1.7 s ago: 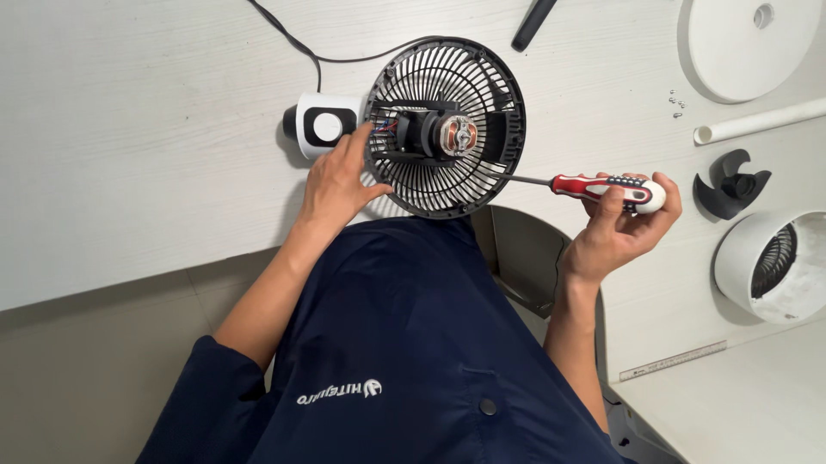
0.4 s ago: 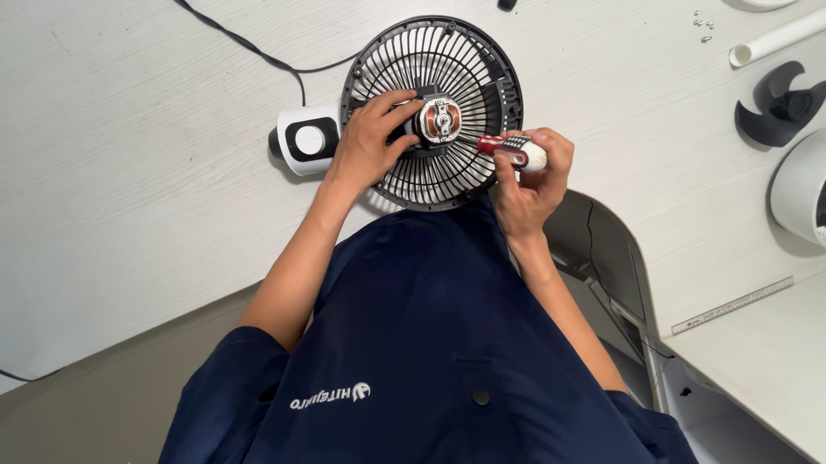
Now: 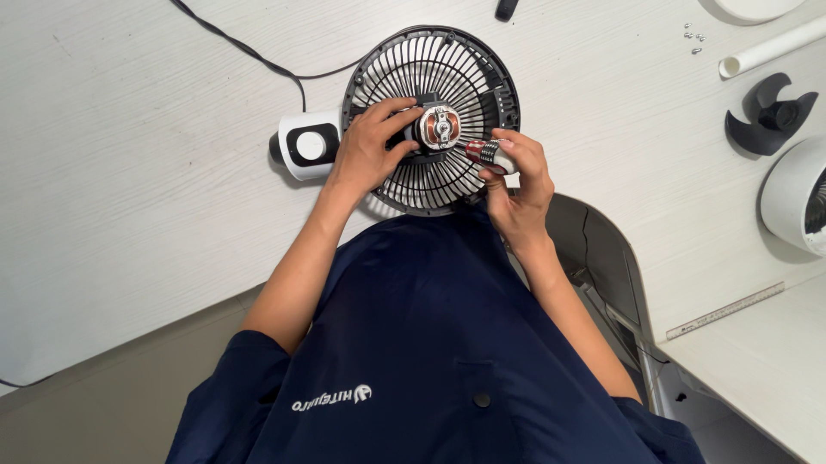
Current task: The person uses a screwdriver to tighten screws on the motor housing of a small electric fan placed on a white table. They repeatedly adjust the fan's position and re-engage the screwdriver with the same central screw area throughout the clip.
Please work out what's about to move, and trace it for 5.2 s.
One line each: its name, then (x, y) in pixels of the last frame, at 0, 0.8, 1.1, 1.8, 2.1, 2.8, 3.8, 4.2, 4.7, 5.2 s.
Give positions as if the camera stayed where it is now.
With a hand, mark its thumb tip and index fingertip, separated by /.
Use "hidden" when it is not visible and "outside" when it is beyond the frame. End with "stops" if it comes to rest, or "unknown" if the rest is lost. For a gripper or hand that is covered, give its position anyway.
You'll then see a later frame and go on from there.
small fan with black grille and exposed motor: (429, 122) (430, 125) (435, 122) (435, 128) (422, 138) (357, 186) (350, 204) stops
screwdriver with stars-and-stripes handle: (485, 153) (489, 147) (507, 148) (509, 146) (506, 158) (422, 208) (391, 232) (395, 232) (402, 246) (399, 237)
left hand: (416, 147)/(419, 111) (440, 157)/(434, 109) (472, 176)/(490, 131) (448, 171)/(471, 107) (435, 168)/(453, 125) (367, 210)/(372, 177) (390, 216)/(399, 201) (387, 219)/(396, 207) (387, 219)/(398, 210) (388, 229)/(393, 216)
right hand: (479, 164)/(502, 141) (478, 159)/(495, 132) (487, 155)/(512, 130) (485, 150)/(510, 124) (495, 165)/(515, 136) (399, 205)/(417, 188) (390, 232)/(405, 216) (388, 235)/(406, 219) (378, 235)/(402, 223) (390, 235)/(409, 224)

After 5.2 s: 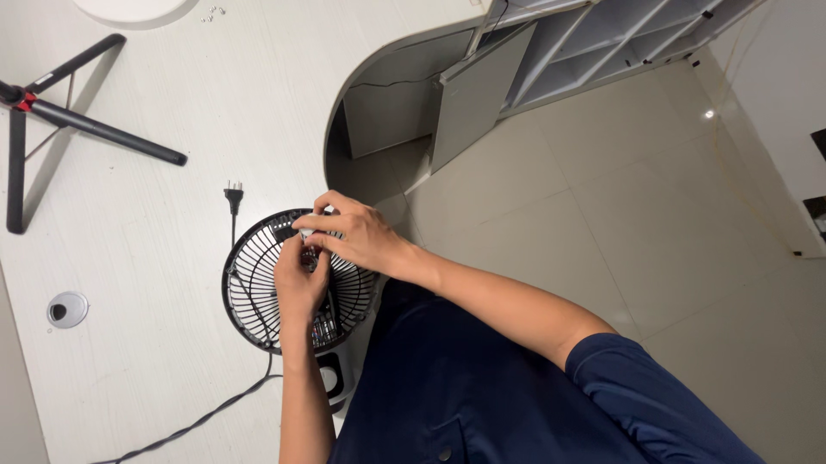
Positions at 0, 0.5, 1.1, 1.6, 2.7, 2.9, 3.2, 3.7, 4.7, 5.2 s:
small fan with black grille and exposed motor: (299, 284) (299, 282) (296, 281) (299, 289) (291, 301) stops
screwdriver with stars-and-stripes handle: (310, 235) (310, 224) (312, 233) (310, 235) (308, 266) (305, 283) (310, 265) (308, 261) (312, 261) (299, 264)
left hand: (324, 248)/(312, 244) (322, 249)/(309, 232) (321, 250)/(304, 222) (330, 262)/(303, 237) (319, 298)/(285, 282) (314, 294)/(281, 281) (314, 294)/(280, 282) (314, 296)/(279, 282) (318, 297)/(280, 275) (314, 275)/(292, 244)
right hand: (309, 242)/(297, 226) (317, 230)/(295, 222) (308, 242)/(288, 214) (304, 249)/(288, 231) (305, 279)/(283, 261) (326, 280)/(289, 281) (314, 281)/(285, 271) (315, 262)/(287, 254) (328, 265)/(302, 247) (322, 261)/(289, 252)

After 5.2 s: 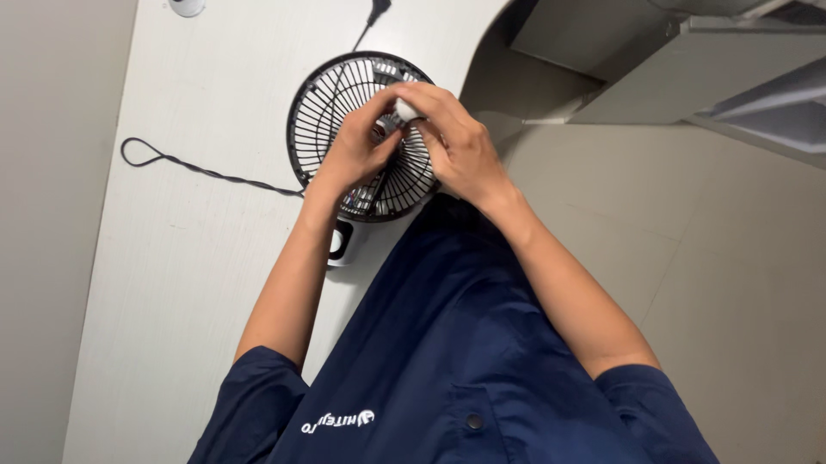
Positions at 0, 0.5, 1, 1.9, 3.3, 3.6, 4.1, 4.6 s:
screwdriver with stars-and-stripes handle: (403, 113) (411, 115) (418, 107) (424, 105) (436, 119) (437, 113) (432, 116) (426, 122)
left hand: (405, 135)/(407, 87) (409, 135)/(410, 97) (409, 137)/(411, 96) (411, 134)/(416, 94) (416, 135)/(419, 109) (418, 138)/(428, 100) (417, 136)/(420, 105) (415, 136)/(418, 108)
right hand: (424, 127)/(403, 92) (421, 125)/(409, 91) (428, 119)/(415, 72) (423, 122)/(411, 79) (426, 130)/(419, 92) (436, 131)/(432, 73) (419, 126)/(432, 76) (416, 134)/(410, 91)

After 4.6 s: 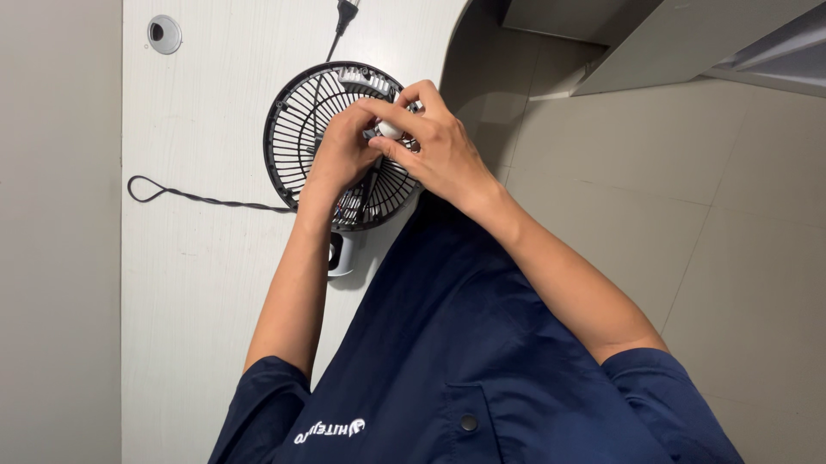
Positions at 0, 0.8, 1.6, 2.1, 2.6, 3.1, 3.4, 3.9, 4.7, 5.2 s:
screwdriver with stars-and-stripes handle: (388, 129) (387, 124) (397, 122) (399, 123) (392, 119) (388, 121) (385, 121) (377, 122) (364, 118) (362, 113)
left hand: (389, 141)/(387, 113) (382, 142)/(385, 109) (371, 141)/(388, 113) (367, 140)/(383, 113) (374, 143)/(385, 114) (389, 139)/(388, 113) (385, 139)/(377, 121) (378, 143)/(380, 122) (383, 126)/(376, 106) (382, 129)/(375, 105)
right hand: (380, 142)/(367, 100) (390, 140)/(374, 97) (391, 134)/(388, 91) (392, 133)/(388, 93) (392, 125)/(385, 91) (385, 131)/(376, 96) (381, 142)/(363, 97) (371, 138)/(348, 93) (363, 132)/(334, 93) (361, 124)/(336, 88)

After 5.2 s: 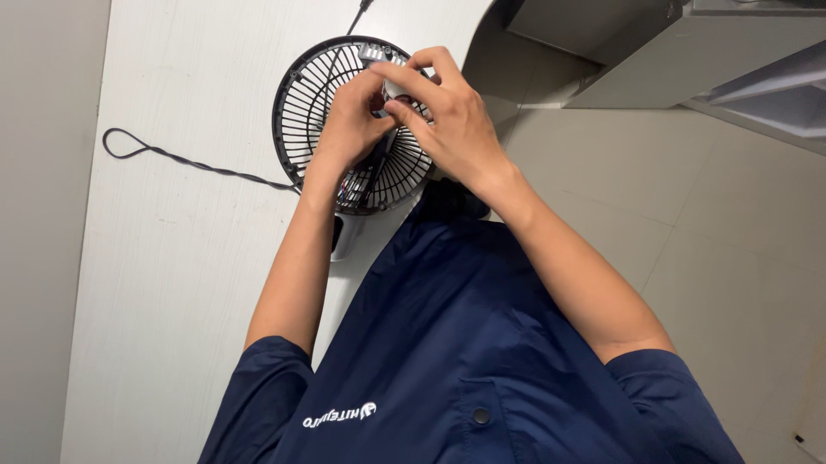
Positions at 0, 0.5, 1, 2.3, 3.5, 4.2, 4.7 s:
screwdriver with stars-and-stripes handle: (396, 94) (393, 94) (396, 94) (399, 98) (438, 84) (475, 55) (527, 12)
left hand: (400, 114)/(397, 87) (399, 116)/(396, 91) (396, 116)/(395, 92) (388, 116)/(385, 100) (378, 121)/(371, 104) (385, 126)/(373, 98) (403, 90)/(397, 71)
right hand: (393, 105)/(375, 64) (396, 106)/(380, 57) (400, 104)/(381, 59) (407, 112)/(382, 61) (441, 90)/(450, 47) (491, 51)/(508, 1) outside

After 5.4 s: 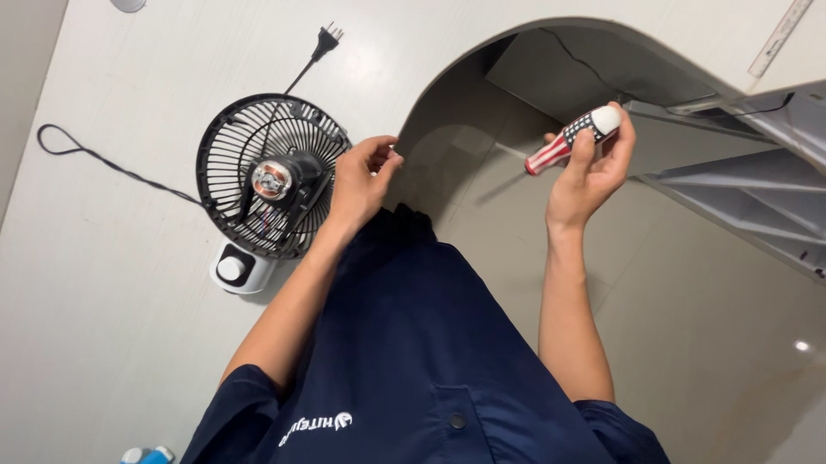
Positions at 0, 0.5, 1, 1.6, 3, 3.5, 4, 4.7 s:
small fan with black grille and exposed motor: (274, 179) (274, 179) (274, 179) (274, 179) (274, 179) (278, 180) (295, 182) (295, 183)
screwdriver with stars-and-stripes handle: (555, 150) (504, 106) outside outside (371, 23) (279, 112) (295, 121) (291, 122)
small silver screw: (391, 152) hidden hidden hidden outside stops
left hand: (397, 159)/(397, 144) (474, 89)/(480, 90) outside (490, 64)/(468, 72) (297, 195)/(289, 185) (318, 199)/(241, 160) (334, 208)/(274, 174) (333, 208)/(273, 173)
right hand: (584, 130)/(610, 109) (482, 99)/(493, 82) outside outside outside (287, 101)/(280, 62) (303, 115)/(298, 79) (299, 117)/(295, 81)

